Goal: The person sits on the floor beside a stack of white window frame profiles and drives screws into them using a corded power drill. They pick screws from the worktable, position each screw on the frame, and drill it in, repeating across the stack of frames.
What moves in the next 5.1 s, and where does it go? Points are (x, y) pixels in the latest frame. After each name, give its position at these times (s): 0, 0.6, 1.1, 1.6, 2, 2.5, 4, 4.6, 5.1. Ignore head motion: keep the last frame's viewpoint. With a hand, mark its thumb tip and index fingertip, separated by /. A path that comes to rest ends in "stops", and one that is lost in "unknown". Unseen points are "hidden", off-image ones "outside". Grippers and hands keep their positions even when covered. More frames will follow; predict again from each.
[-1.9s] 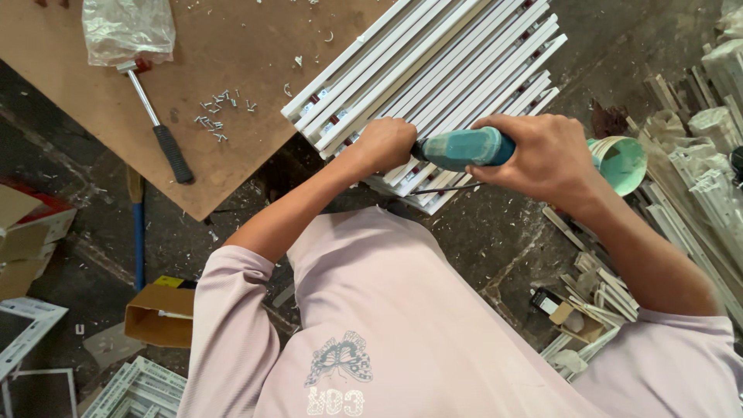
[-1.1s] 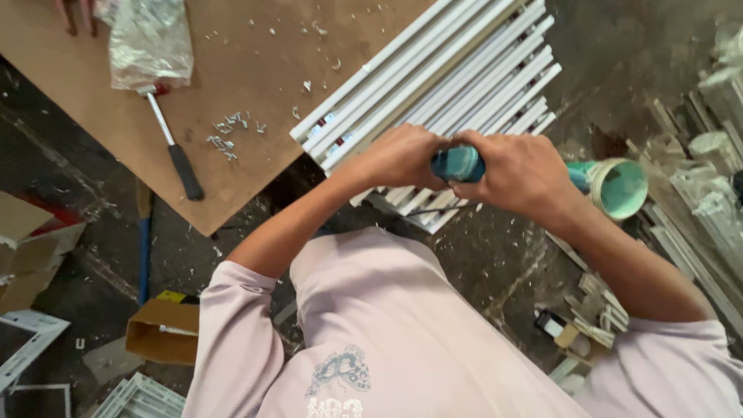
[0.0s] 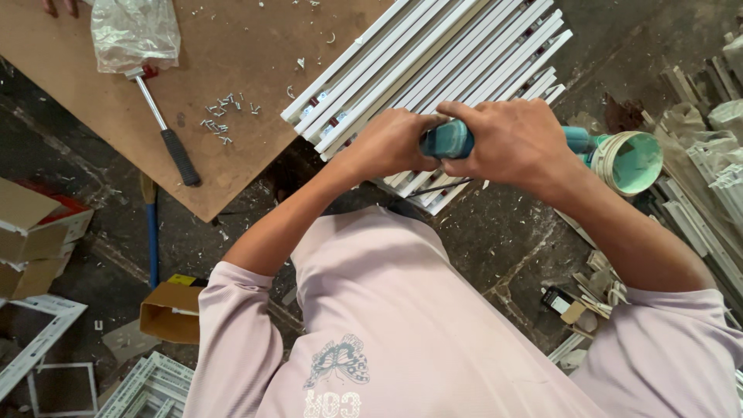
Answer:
teal corded power drill: (449, 140) (440, 142) (446, 137) (550, 161) (567, 198) (495, 196) (505, 209) (502, 209) (478, 196)
left hand: (434, 167)/(442, 129) (421, 165)/(428, 126) (367, 145)/(377, 127) (355, 151)/(357, 160) (365, 158)/(373, 147) (366, 168)/(372, 161) (395, 165)/(402, 163) (404, 171)/(407, 172) (402, 182)/(414, 179)
right hand: (444, 162)/(440, 105) (446, 169)/(431, 114) (450, 165)/(442, 106) (567, 198)/(592, 143) (581, 223)/(607, 190) (498, 214)/(515, 179) (513, 236)/(532, 196) (508, 234)/(528, 189) (484, 219)/(491, 177)

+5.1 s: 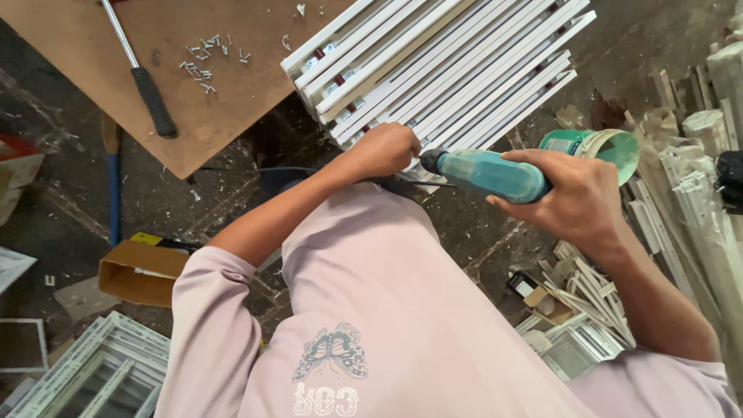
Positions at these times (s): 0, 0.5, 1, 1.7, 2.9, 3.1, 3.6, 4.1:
teal corded power drill: (490, 175) (472, 172) (457, 168) (456, 156) (505, 174) (507, 172) (524, 180) (494, 153)
left hand: (401, 154)/(414, 153) (409, 153)/(421, 150) (429, 181)/(450, 155) (371, 127)/(386, 108) (407, 87)/(415, 105) (411, 90)/(415, 106) (427, 125)/(417, 126) (430, 128)/(409, 141)
right hand: (492, 200)/(506, 157) (476, 198)/(486, 154) (452, 187)/(463, 145) (463, 182)/(456, 130) (508, 199)/(537, 163) (509, 198)/(537, 162) (525, 206)/(553, 165) (495, 178)/(510, 135)

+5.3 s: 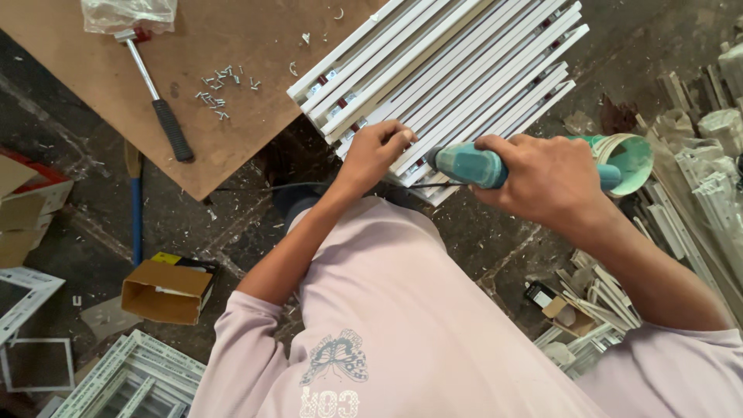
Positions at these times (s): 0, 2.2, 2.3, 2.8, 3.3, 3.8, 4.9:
teal corded power drill: (469, 165) hidden (403, 158) (413, 187) (463, 166) (507, 168) (532, 212)
handful of small silver screws: hidden (197, 82) (188, 89) (202, 91) (243, 111) (338, 208) (430, 208)
left hand: (406, 135)/(410, 142) (163, 37)/(174, 38) (149, 46)/(162, 51) (171, 43)/(190, 56) (247, 95)/(240, 70) (323, 186)/(325, 178) (422, 205)/(426, 203)

